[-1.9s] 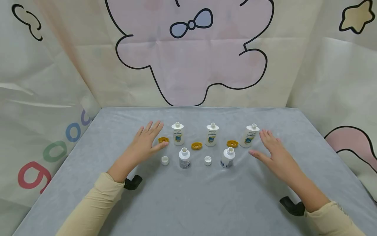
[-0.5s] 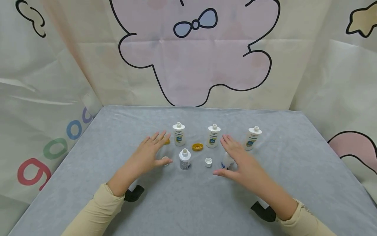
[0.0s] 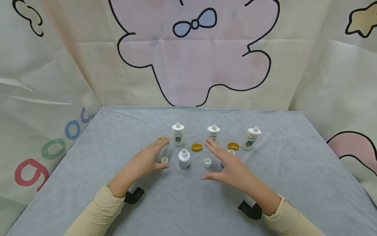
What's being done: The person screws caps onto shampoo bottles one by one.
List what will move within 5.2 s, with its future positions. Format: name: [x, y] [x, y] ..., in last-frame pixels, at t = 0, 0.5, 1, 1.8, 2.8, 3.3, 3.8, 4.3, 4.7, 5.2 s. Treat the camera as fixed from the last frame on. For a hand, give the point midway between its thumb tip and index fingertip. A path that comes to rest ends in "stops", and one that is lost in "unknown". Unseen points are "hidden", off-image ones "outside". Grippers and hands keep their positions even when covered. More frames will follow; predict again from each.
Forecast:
small white round bottle: [184, 161] [184, 161] [184, 161] [184, 159] [201, 142] [205, 137] [203, 141] stops
small white screw cap: [164, 160] [164, 160] [164, 160] [164, 160] [186, 131] [188, 132] [185, 131] [184, 129] [186, 131] [189, 134]
left hand: [171, 152] [171, 158] [170, 160] [169, 162] [190, 134] [192, 135] [190, 133] [191, 129] [190, 132] [194, 134]
right hand: [206, 160] [192, 159] [186, 157] [184, 159] [200, 141] [205, 137] [203, 140] [201, 141] [199, 143] [199, 144]

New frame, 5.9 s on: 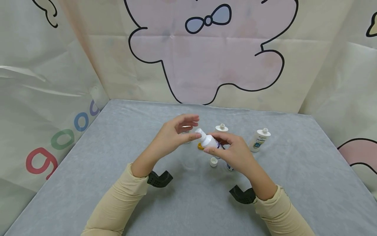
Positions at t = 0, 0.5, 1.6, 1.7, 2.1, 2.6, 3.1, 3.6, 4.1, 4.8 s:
left hand: [203, 128] [203, 134] [203, 136] [203, 136] [201, 134] [202, 135] [201, 134] [201, 132] [202, 136] [204, 137]

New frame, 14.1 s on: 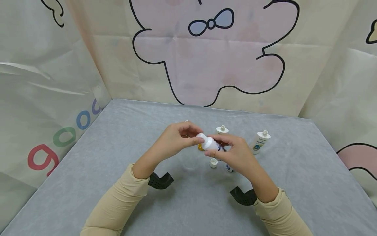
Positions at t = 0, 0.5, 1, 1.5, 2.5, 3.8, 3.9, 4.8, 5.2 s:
small white round bottle: [213, 145] [212, 145] [213, 145] [214, 148] [188, 156] hidden hidden [189, 159] [189, 159]
small white screw cap: [202, 137] [202, 138] [202, 137] [203, 138] [188, 143] hidden hidden [186, 147] [186, 147]
small white round bottle: [230, 168] [230, 168] [230, 168] [230, 168] [230, 168] [230, 168] [230, 168] [230, 168] [240, 165]
left hand: [206, 139] [206, 140] [207, 139] [208, 139] [195, 145] [213, 139] [217, 141] [225, 160] [222, 164]
right hand: [209, 147] [209, 147] [209, 147] [209, 149] [188, 153] [213, 149] [220, 148] [240, 159] [237, 162]

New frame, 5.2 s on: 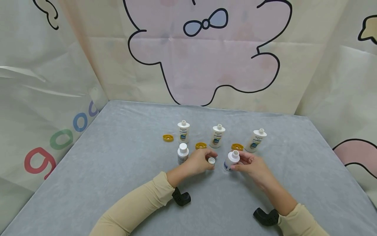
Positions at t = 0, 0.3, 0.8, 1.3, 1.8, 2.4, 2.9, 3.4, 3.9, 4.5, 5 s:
small white round bottle: [232, 161] [232, 160] [230, 150] [221, 145] [219, 143] [219, 144] [219, 145] [219, 145] [218, 146] [199, 128] [191, 133]
small white screw cap: [211, 161] [211, 162] [212, 143] [204, 131] [204, 133] [206, 131] [209, 136] [209, 137] [209, 136] [202, 128] [199, 132]
left hand: [219, 163] [219, 164] [219, 143] [211, 133] [211, 135] [212, 131] [214, 137] [215, 139] [213, 132] [209, 131] [207, 130]
right hand: [234, 160] [234, 159] [233, 147] [221, 144] [219, 143] [218, 144] [217, 146] unknown

